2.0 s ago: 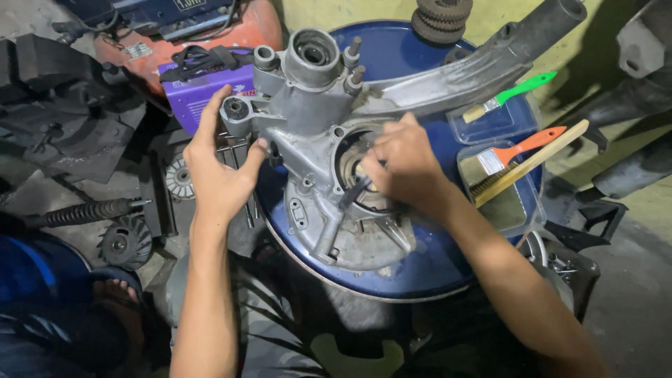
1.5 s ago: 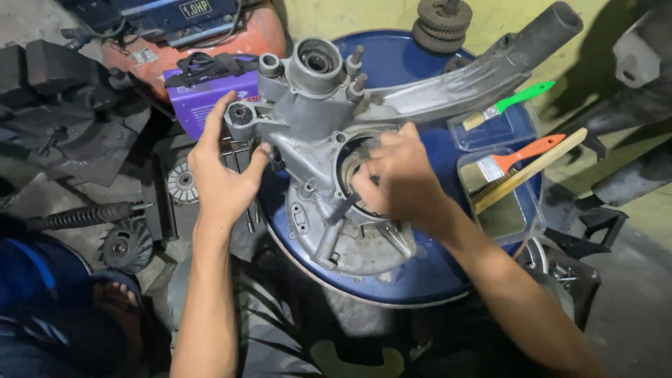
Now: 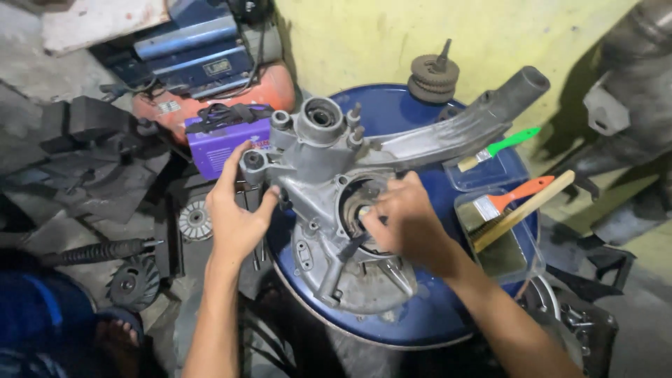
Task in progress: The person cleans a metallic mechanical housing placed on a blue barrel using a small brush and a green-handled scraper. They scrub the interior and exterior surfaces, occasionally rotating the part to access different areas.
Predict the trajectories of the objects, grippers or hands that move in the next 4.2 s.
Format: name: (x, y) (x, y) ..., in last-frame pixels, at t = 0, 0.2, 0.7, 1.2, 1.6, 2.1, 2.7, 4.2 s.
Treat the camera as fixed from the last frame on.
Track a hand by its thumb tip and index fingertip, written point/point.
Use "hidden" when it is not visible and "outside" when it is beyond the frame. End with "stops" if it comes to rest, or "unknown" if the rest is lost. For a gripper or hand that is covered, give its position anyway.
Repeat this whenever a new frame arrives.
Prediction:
small black scrubbing brush: (363, 236) (377, 220) (373, 224) (361, 234) (370, 219) (356, 241) (354, 244) (388, 218)
left hand: (274, 189)/(247, 139) (272, 193)/(248, 145) (274, 190)/(248, 140) (272, 189)/(245, 139) (281, 193)/(246, 140) (305, 208)/(247, 140) (304, 212)/(246, 141) (326, 225)/(330, 177)
right hand: (372, 214)/(383, 232) (385, 200)/(397, 215) (377, 204)/(392, 221) (367, 208)/(383, 226) (374, 194)/(387, 205) (367, 214)/(379, 231) (364, 215)/(373, 232) (399, 195)/(410, 213)

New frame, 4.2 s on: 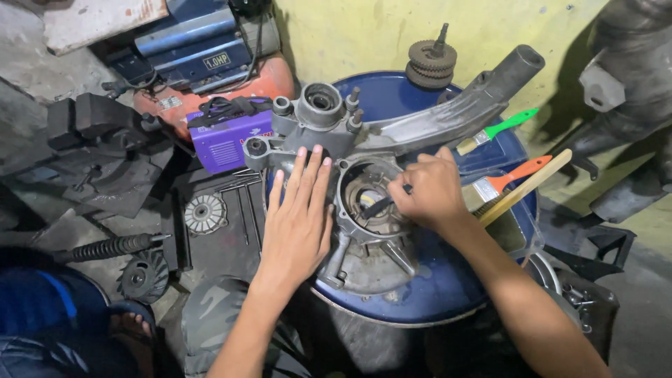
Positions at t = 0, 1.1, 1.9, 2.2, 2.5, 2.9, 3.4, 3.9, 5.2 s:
gray metal engine housing: (345, 177) (345, 178) (349, 178) (351, 180) (353, 176) (357, 180) (369, 170) (387, 157) (390, 175)
small black scrubbing brush: (388, 201) (457, 162) (426, 216) (426, 221) (449, 198) (506, 155) (539, 28) (550, 28) (572, 232)
left hand: (328, 206)/(331, 159) (301, 196)/(254, 141) (319, 194)/(254, 133) (324, 201)/(258, 141) (328, 200)/(253, 145) (331, 204)/(259, 150) (345, 201)/(296, 160) (361, 187)/(313, 147) (316, 181)/(309, 170)
right hand: (399, 178)/(410, 195) (443, 164)/(477, 186) (410, 235)/(447, 227) (415, 234)/(428, 224) (429, 218)/(462, 218) (478, 157)/(492, 156) (461, 69)/(506, 54) (506, 50)/(532, 58) (575, 247)/(562, 239)

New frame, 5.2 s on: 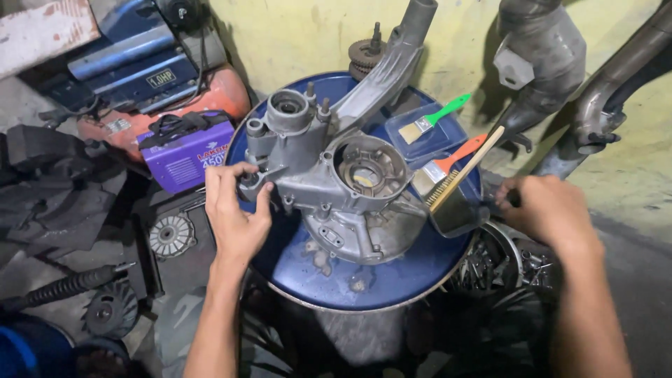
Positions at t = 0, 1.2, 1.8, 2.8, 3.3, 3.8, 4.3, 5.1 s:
gray metal engine housing: (333, 168) (326, 171) (322, 172) stops
small black scrubbing brush: (506, 200) (364, 235) (317, 232) (332, 248) (313, 250) (306, 248) (317, 256) (343, 271)
left hand: (263, 183)/(253, 173) (268, 198)/(253, 172) (264, 194)/(251, 173) (238, 190)/(251, 172) (236, 193)/(249, 172) (238, 195)/(249, 173) (245, 195)/(249, 171) (248, 195)/(248, 172)
right hand: (510, 213)/(500, 207) (369, 255)/(359, 256) (339, 239)/(328, 244) (361, 281)/(332, 255) (322, 272)/(317, 255) (308, 263)/(298, 265) (325, 282)/(318, 259) (363, 298)/(345, 273)

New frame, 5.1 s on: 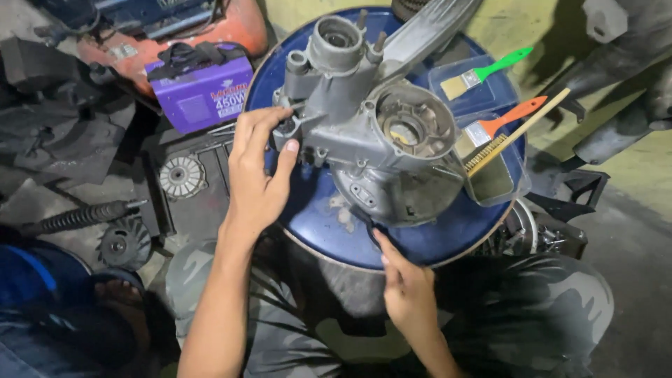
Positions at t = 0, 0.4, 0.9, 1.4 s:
small black scrubbing brush: (373, 231) (363, 218) hidden hidden
right hand: (392, 260)/(375, 233) (381, 245)/(370, 224) (384, 201)/(380, 217) (357, 194)/(373, 210)

